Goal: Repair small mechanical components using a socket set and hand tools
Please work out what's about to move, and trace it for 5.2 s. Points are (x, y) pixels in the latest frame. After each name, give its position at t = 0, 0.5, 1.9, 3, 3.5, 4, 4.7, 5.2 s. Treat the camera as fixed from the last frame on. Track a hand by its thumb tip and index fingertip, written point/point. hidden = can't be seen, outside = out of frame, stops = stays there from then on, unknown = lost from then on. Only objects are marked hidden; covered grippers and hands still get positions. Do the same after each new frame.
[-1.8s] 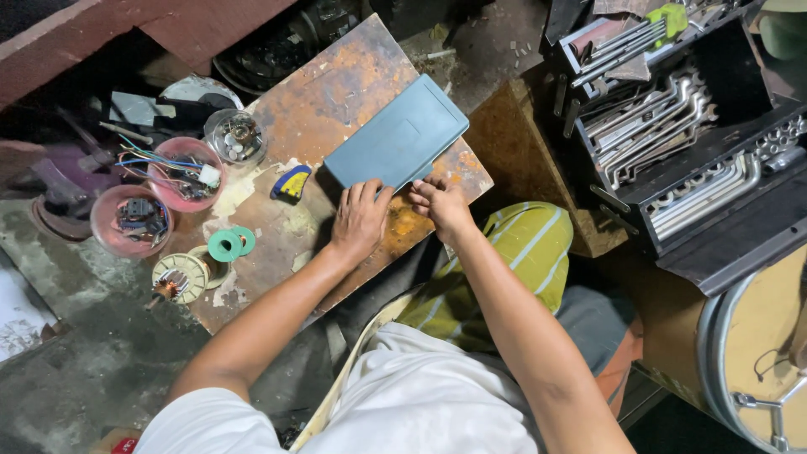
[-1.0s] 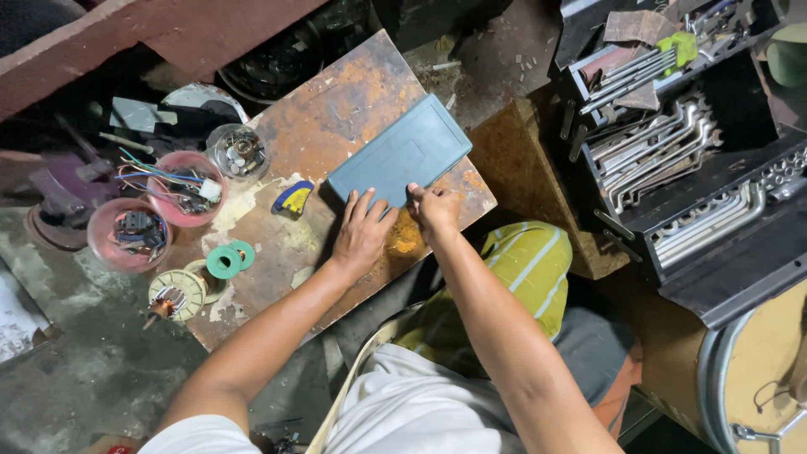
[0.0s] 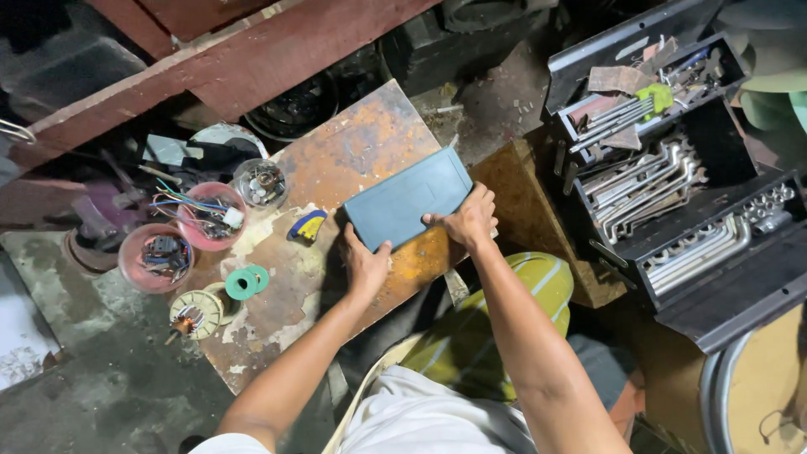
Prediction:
blue-gray plastic tool case: (409, 199) (415, 211) (310, 190) outside outside outside outside outside
left hand: (388, 246)/(351, 225) (386, 239)/(351, 218) (210, 99)/(219, 70) outside outside outside outside outside
right hand: (425, 218)/(474, 184) (445, 229)/(487, 208) (428, 292)/(396, 266) (31, 41)/(21, 118) outside outside outside outside

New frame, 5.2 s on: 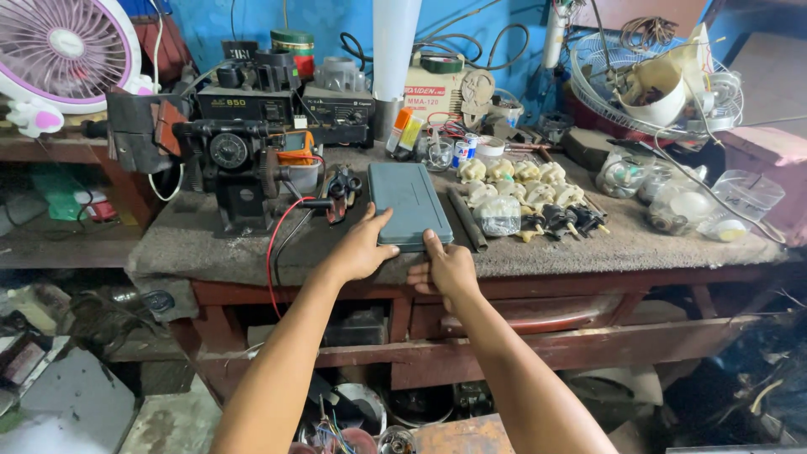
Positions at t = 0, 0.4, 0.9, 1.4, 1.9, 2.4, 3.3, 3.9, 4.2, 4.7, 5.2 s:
left hand: (395, 251)/(390, 211) (400, 253)/(383, 209) (425, 348)/(425, 325) (430, 409)/(431, 394) outside outside outside outside unknown
right hand: (432, 231)/(429, 255) (428, 246)/(431, 262) (438, 333)/(443, 332) (449, 411)/(447, 413) outside outside outside outside unknown

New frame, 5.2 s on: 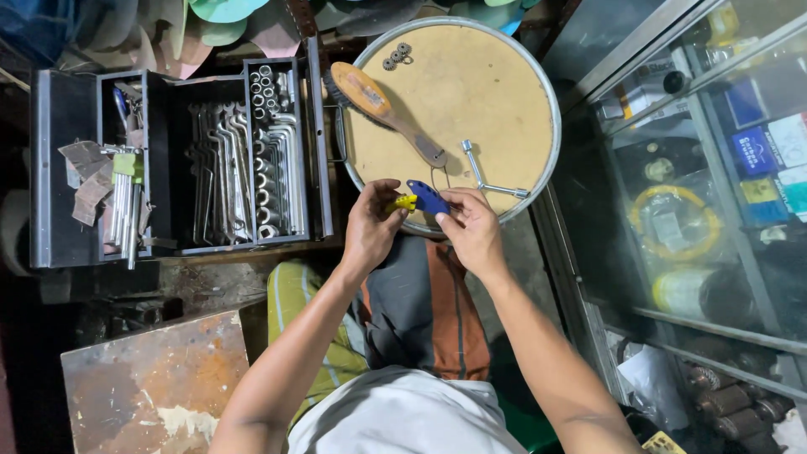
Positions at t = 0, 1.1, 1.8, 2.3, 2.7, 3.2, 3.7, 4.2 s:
blue and yellow hex key holder: (417, 199) (429, 187) (409, 238) (409, 238) (409, 238) hidden hidden hidden
left hand: (407, 212)/(399, 184) (417, 202)/(412, 181) (440, 202)/(439, 181) (572, 237)/(593, 224) outside outside outside unknown
right hand: (437, 219)/(442, 196) (443, 204)/(447, 181) (448, 209)/(458, 194) (580, 243)/(600, 230) outside unknown

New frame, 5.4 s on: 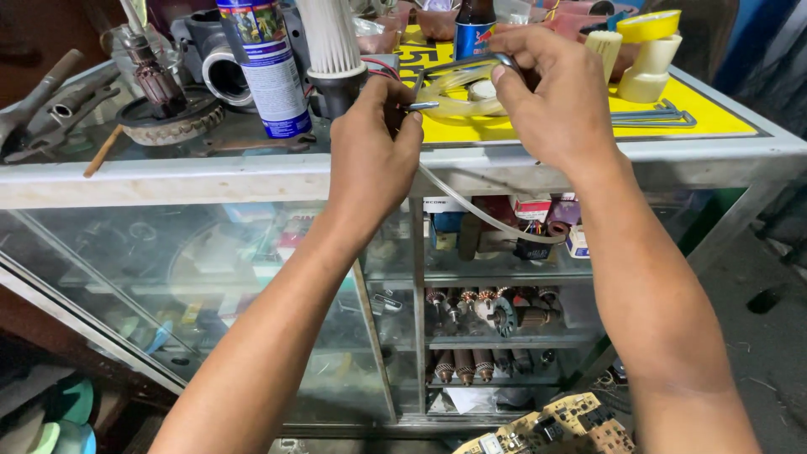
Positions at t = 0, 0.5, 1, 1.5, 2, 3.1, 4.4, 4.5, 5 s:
large silver L-shaped hex key: (467, 63) (473, 76) (472, 72) (467, 93) (457, 89) (344, 250) outside outside outside
silver L-shaped hex key: (416, 91) (410, 89) (409, 85) (411, 88) (402, 83) (376, 52) hidden hidden hidden
left hand: (410, 120)/(408, 101) (395, 120)/(393, 105) (407, 125)/(406, 100) (413, 133)/(404, 116) (410, 136)/(401, 119) (344, 172)/(340, 124) outside outside outside
right hand: (505, 74)/(494, 52) (498, 97)/(492, 72) (501, 90)/(496, 63) (472, 103)/(470, 86) (464, 107)/(469, 93) (428, 234)/(436, 221) outside/(136, 437) outside outside

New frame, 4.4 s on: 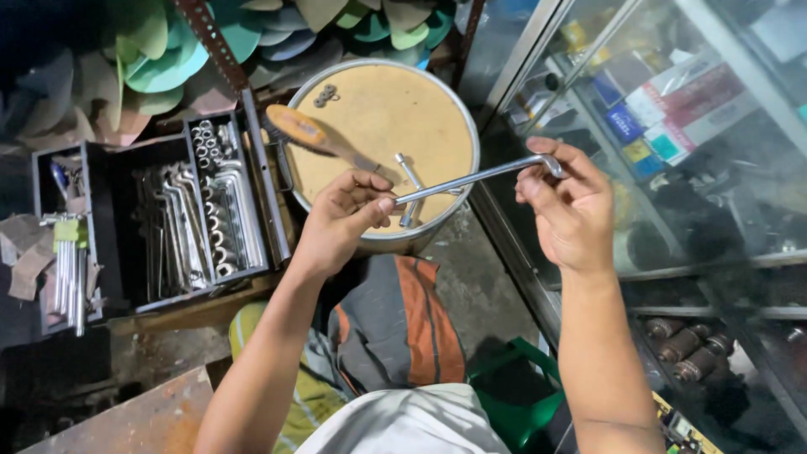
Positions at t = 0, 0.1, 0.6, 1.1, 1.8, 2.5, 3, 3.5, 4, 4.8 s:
blue and yellow hex key holder: hidden hidden (368, 196) (373, 199) (329, 238) (307, 277) (300, 285) (310, 285) stops
large silver L-shaped hex key: (477, 178) (457, 175) (407, 164) (422, 163) (417, 187) (385, 245) (367, 279) (350, 219) (335, 215) (328, 247)
left hand: (389, 204)/(385, 184) (378, 200)/(372, 181) (352, 193)/(343, 180) (376, 212)/(362, 179) (341, 236)/(329, 226) (309, 282)/(294, 270) (300, 287)/(286, 274) (313, 285)/(302, 272) stops
right hand: (525, 181)/(536, 143) (493, 169)/(502, 138) (403, 160)/(400, 156) (430, 152)/(428, 151) (427, 173)/(430, 174) (378, 215)/(364, 224) (355, 254)/(317, 262) (348, 212)/(335, 204) (325, 215)/(319, 207) (306, 270)/(313, 254)

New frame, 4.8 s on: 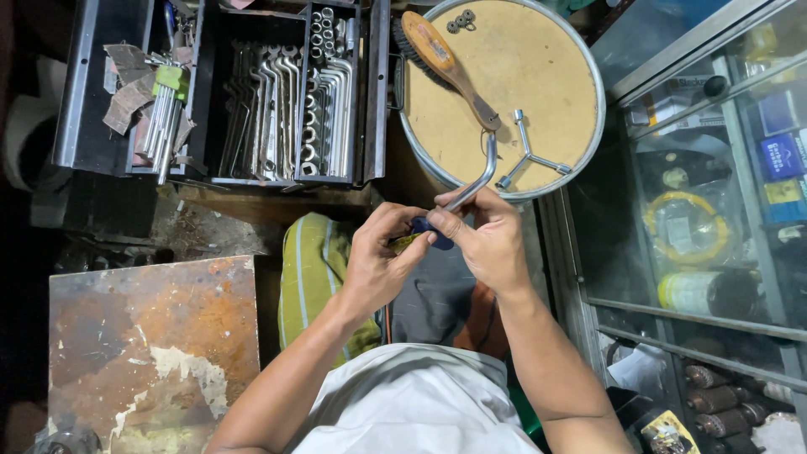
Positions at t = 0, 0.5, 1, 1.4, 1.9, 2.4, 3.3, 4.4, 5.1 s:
blue and yellow hex key holder: (422, 233) (435, 231) (471, 197) (490, 163) (477, 165) (480, 164) (563, 156) (563, 156) hidden
large silver L-shaped hex key: (460, 199) (465, 210) (491, 187) (464, 159) (457, 157) (456, 157) (537, 149) (537, 149) hidden
left hand: (433, 233)/(428, 212) (444, 230)/(442, 209) (483, 216)/(464, 166) (445, 160)/(450, 155) (439, 149)/(443, 153) (441, 157)/(444, 157) outside (693, 291)/(708, 280) outside
right hand: (431, 215)/(442, 200) (490, 185)/(479, 190) (494, 180)/(487, 180) (516, 164)/(517, 160) (504, 168)/(508, 169) (507, 162)/(510, 166) (539, 164)/(537, 160) (564, 206)/(556, 186) outside

